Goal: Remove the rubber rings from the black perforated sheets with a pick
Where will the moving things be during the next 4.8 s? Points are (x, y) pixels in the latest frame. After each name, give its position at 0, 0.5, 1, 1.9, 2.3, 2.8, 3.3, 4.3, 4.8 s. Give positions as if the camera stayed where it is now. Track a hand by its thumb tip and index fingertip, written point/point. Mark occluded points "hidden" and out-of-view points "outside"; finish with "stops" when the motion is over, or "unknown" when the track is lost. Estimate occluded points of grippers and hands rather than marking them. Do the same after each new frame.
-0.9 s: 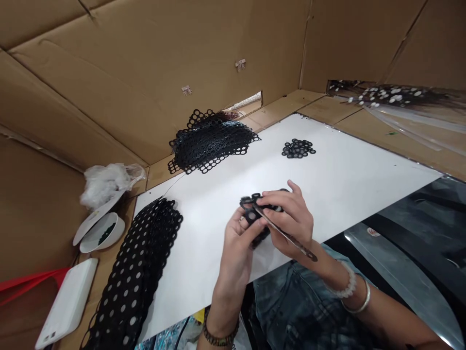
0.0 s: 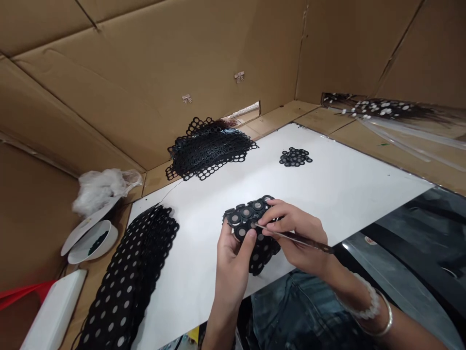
black perforated rubber sheet: (253, 227) (249, 226) (254, 228) (247, 227) (245, 228) (237, 223) (237, 225) (246, 232) (256, 235)
flat metal pick: (295, 238) (291, 256) (320, 242) (294, 232) (298, 229) (276, 267) (280, 267) (294, 253) (288, 225)
left hand: (255, 226)/(249, 210) (263, 239)/(256, 209) (260, 236)/(244, 204) (256, 229)/(238, 199) (247, 231)/(230, 204) (238, 235)/(217, 207) (240, 236)/(219, 207) (256, 242)/(242, 211) (253, 231)/(251, 213)
right hand: (270, 230)/(270, 240) (268, 228)/(261, 240) (286, 225)/(279, 228) (269, 225)/(262, 232) (270, 221)/(266, 227) (255, 244)/(251, 256) (258, 245)/(253, 260) (275, 230)/(266, 233) (262, 219)/(259, 223)

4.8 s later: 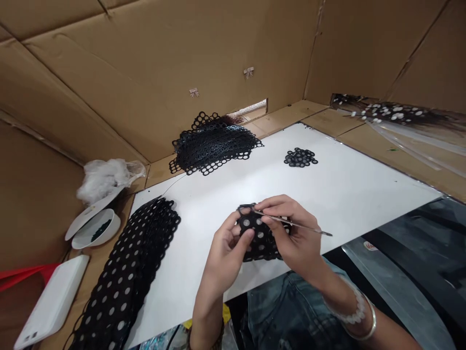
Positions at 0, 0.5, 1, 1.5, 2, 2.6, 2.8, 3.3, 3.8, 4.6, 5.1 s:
black perforated rubber sheet: (258, 231) (251, 212) (252, 213) (257, 222) (255, 219) (260, 229) (258, 229) (251, 218) (251, 217) (256, 224) (257, 224)
flat metal pick: (293, 223) (278, 243) (273, 248) (295, 231) (289, 255) (311, 222) (303, 232) (290, 245) (279, 236) (289, 240) (282, 250)
left hand: (256, 227)/(254, 210) (249, 223)/(238, 200) (253, 231)/(251, 210) (253, 231)/(249, 208) (252, 237)/(247, 212) (254, 234)/(258, 222) (250, 228)/(257, 220) (255, 233)/(249, 210) (258, 231)/(253, 210) (249, 227)/(250, 212) (258, 234)/(258, 220)
right hand: (266, 216)/(264, 219) (259, 230)/(258, 242) (260, 228)/(256, 242) (269, 223)/(273, 231) (269, 230)/(267, 243) (281, 214)/(282, 221) (277, 224)/(277, 231) (268, 229)/(267, 241) (264, 221)/(264, 236) (269, 228)/(270, 241) (263, 226)/(266, 244)

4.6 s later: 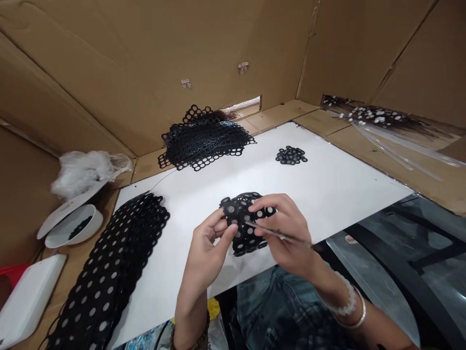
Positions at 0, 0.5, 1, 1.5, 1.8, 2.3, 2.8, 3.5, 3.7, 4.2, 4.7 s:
black perforated rubber sheet: (247, 220) (248, 219) (257, 225) (248, 211) (248, 212) (243, 210) (250, 226) (249, 226) (248, 227) stops
flat metal pick: (278, 234) (271, 245) (294, 200) (279, 237) (276, 238) (262, 238) (286, 196) (278, 204) (284, 205) (281, 230) (283, 221)
left hand: (240, 223)/(241, 208) (248, 229)/(248, 216) (254, 229)/(259, 217) (248, 223)/(241, 202) (246, 221)/(242, 198) (245, 225)/(246, 204) (248, 227)/(251, 213) (247, 224)/(246, 208) (246, 224)/(245, 204) (244, 223)/(238, 198) (248, 225)/(245, 208)
right hand: (259, 223)/(260, 235) (253, 221)/(255, 239) (270, 203)/(273, 211) (256, 225)/(258, 236) (255, 226)/(257, 240) (246, 222)/(246, 234) (264, 199)/(265, 208) (258, 209)/(253, 212) (263, 211)/(262, 216) (260, 225)/(257, 235) (265, 211)/(262, 222)

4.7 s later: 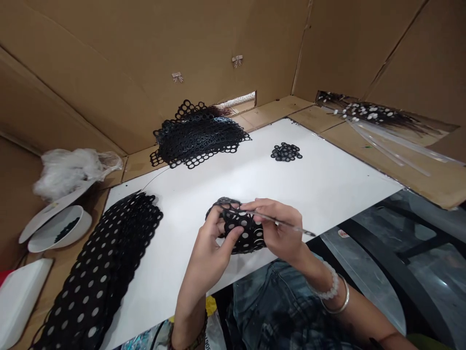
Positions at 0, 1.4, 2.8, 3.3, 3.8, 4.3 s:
black perforated rubber sheet: (238, 226) (241, 228) (249, 226) (239, 212) (241, 210) (247, 218)
flat metal pick: (277, 221) (287, 218) (282, 214) (273, 236) (271, 245) (296, 221)
left hand: (242, 225)/(239, 207) (243, 223)/(243, 215) (249, 225)/(253, 207) (243, 223)/(243, 201) (249, 229)/(248, 204) (242, 226)/(238, 204)
right hand: (259, 211)/(255, 222) (258, 211)/(255, 219) (258, 209)/(255, 217) (251, 225)/(252, 241) (247, 223)/(250, 240) (268, 222)/(267, 230)

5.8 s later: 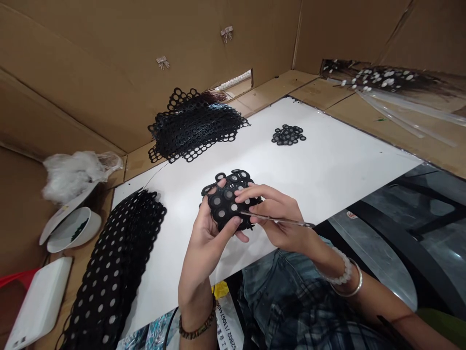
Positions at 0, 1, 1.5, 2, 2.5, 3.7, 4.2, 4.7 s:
black perforated rubber sheet: (232, 199) (233, 201) (244, 215) (244, 217) (238, 205) (248, 215) (236, 195) (226, 191)
flat metal pick: (277, 219) (271, 249) (289, 210) (289, 231) (282, 245) (291, 212) (280, 241) (258, 246)
left hand: (242, 214)/(225, 180) (249, 222)/(228, 186) (248, 222)/(246, 214) (235, 223)/(238, 212) (238, 222)/(229, 202) (243, 224)/(238, 210) (224, 209)/(215, 200) (223, 211)/(206, 209)
right hand: (253, 217)/(253, 227) (254, 227)/(247, 237) (268, 204)/(262, 214) (262, 211)/(257, 227) (250, 223)/(249, 236) (263, 205)/(258, 213) (253, 227)/(248, 229) (246, 220)/(238, 223)

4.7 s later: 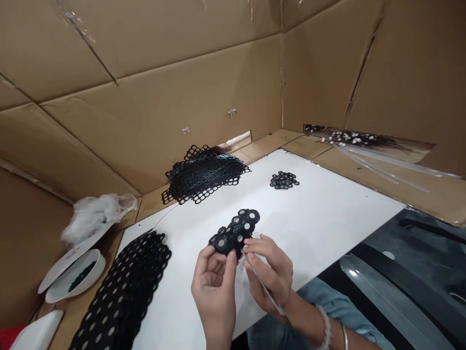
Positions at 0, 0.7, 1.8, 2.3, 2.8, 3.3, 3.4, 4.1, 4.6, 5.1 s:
black perforated rubber sheet: (235, 232) (229, 236) (228, 310) (244, 276) (236, 276) (236, 271) (237, 270) (244, 269) (239, 272) (239, 271)
flat metal pick: (264, 285) (270, 259) (244, 301) (261, 249) (275, 274) (265, 278) (265, 274) (300, 224) (318, 196) (296, 207)
left hand: (233, 251)/(219, 249) (238, 252)/(219, 248) (217, 292)/(225, 277) (236, 262)/(239, 247) (231, 253)/(237, 237) (240, 259)/(230, 234) (241, 259)/(230, 233) (240, 257)/(231, 235) (229, 251)/(224, 237) (232, 252)/(228, 236)
right hand: (252, 260)/(245, 262) (253, 250)/(242, 245) (236, 334)/(247, 332) (245, 257)/(252, 270) (254, 263)/(248, 267) (253, 256)/(242, 268) (252, 255)/(243, 267) unknown

